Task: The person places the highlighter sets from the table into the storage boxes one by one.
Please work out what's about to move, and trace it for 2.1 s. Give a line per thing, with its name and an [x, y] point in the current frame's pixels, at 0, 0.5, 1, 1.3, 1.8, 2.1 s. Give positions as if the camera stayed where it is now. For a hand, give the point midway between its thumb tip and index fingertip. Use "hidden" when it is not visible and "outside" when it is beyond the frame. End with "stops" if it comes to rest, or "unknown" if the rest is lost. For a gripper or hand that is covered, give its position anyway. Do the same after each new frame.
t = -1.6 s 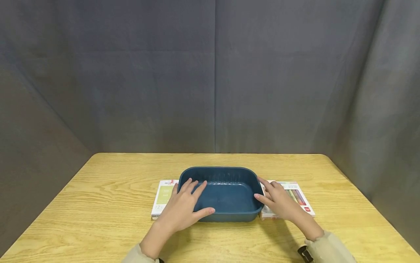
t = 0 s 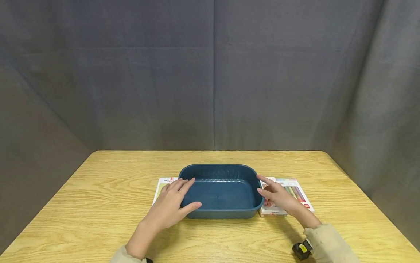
left hand: [199, 187] [191, 186] [184, 187] [177, 187] [173, 187] [169, 185]

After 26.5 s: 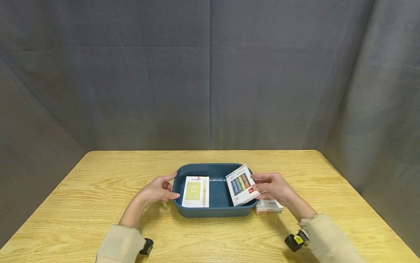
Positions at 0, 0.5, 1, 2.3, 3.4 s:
white box of multicolored highlighters: [242, 186] [240, 187] [238, 186] [235, 187] [230, 193]
right hand: [251, 179] [246, 181] [244, 183] [243, 186] [254, 176]

